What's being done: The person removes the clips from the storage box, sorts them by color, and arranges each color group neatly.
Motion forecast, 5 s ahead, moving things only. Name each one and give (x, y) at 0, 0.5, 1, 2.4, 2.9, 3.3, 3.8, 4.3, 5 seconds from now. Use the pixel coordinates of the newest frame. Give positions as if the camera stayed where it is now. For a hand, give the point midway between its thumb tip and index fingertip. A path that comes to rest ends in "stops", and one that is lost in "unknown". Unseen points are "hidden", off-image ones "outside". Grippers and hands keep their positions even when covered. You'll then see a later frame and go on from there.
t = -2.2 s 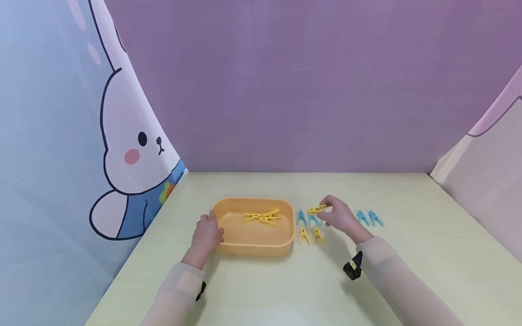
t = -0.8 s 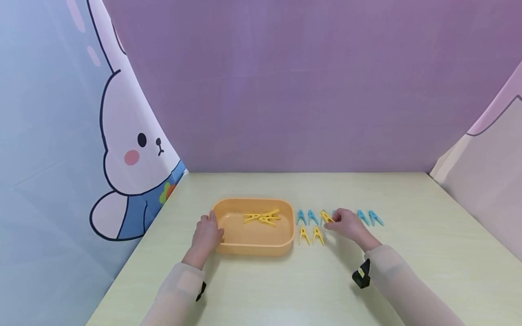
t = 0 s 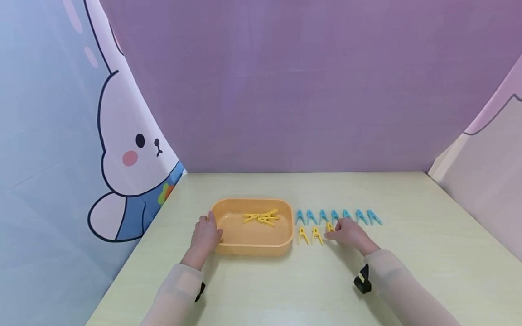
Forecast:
right hand: (330, 235) (328, 239) (330, 238) (324, 217) (319, 208) (314, 202) (304, 198) (293, 196) (276, 201)

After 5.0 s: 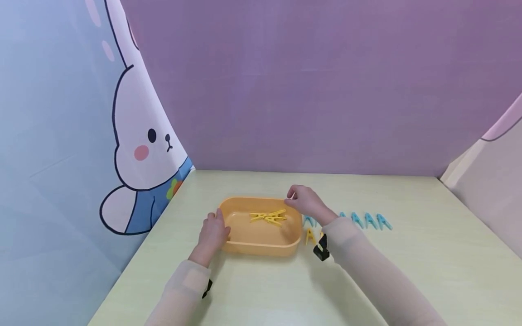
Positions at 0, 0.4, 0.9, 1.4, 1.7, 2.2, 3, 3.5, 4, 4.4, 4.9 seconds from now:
yellow clothespin: (273, 219) (273, 219) (273, 219) (273, 219) (273, 219) (273, 218) (273, 217) (273, 216) (273, 214) (276, 209) (284, 205)
right hand: (285, 201) (277, 206) (273, 216) (276, 222) (280, 221) (275, 224) (276, 224) (276, 222) (277, 220) (281, 215) (287, 211)

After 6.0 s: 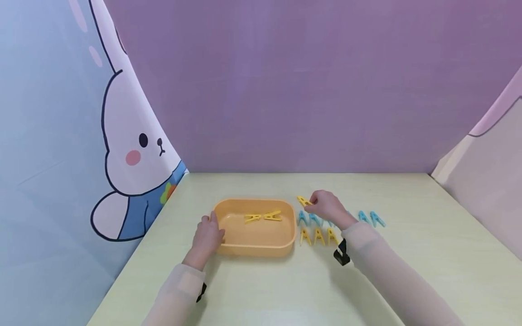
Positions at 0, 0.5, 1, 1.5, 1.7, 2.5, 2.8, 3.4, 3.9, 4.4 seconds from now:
yellow clothespin: (303, 201) (312, 202) (322, 204) (329, 206) (330, 206) (337, 213) (339, 217) (340, 226) (341, 232) (344, 235)
right hand: (306, 208) (315, 209) (324, 211) (331, 213) (333, 214) (339, 221) (341, 224) (341, 233) (343, 239) (344, 242)

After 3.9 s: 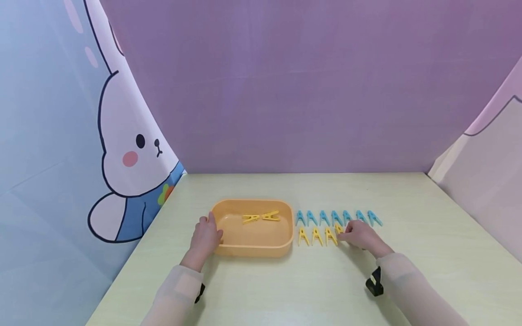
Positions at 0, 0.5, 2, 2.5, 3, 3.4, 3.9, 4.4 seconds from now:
right hand: (341, 239) (342, 242) (332, 218) (316, 209) (306, 205) (297, 203) (284, 204) (275, 206)

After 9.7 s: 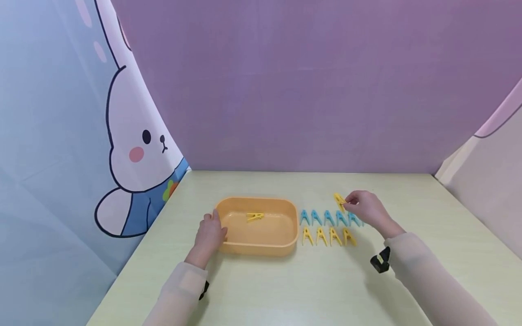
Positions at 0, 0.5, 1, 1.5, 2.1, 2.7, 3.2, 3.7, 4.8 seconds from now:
yellow clothespin: (340, 201) (349, 206) (355, 212) (358, 222) (360, 234) stops
right hand: (344, 205) (352, 210) (358, 218) (361, 228) (363, 239) (364, 241) (366, 240) (363, 227) (324, 198)

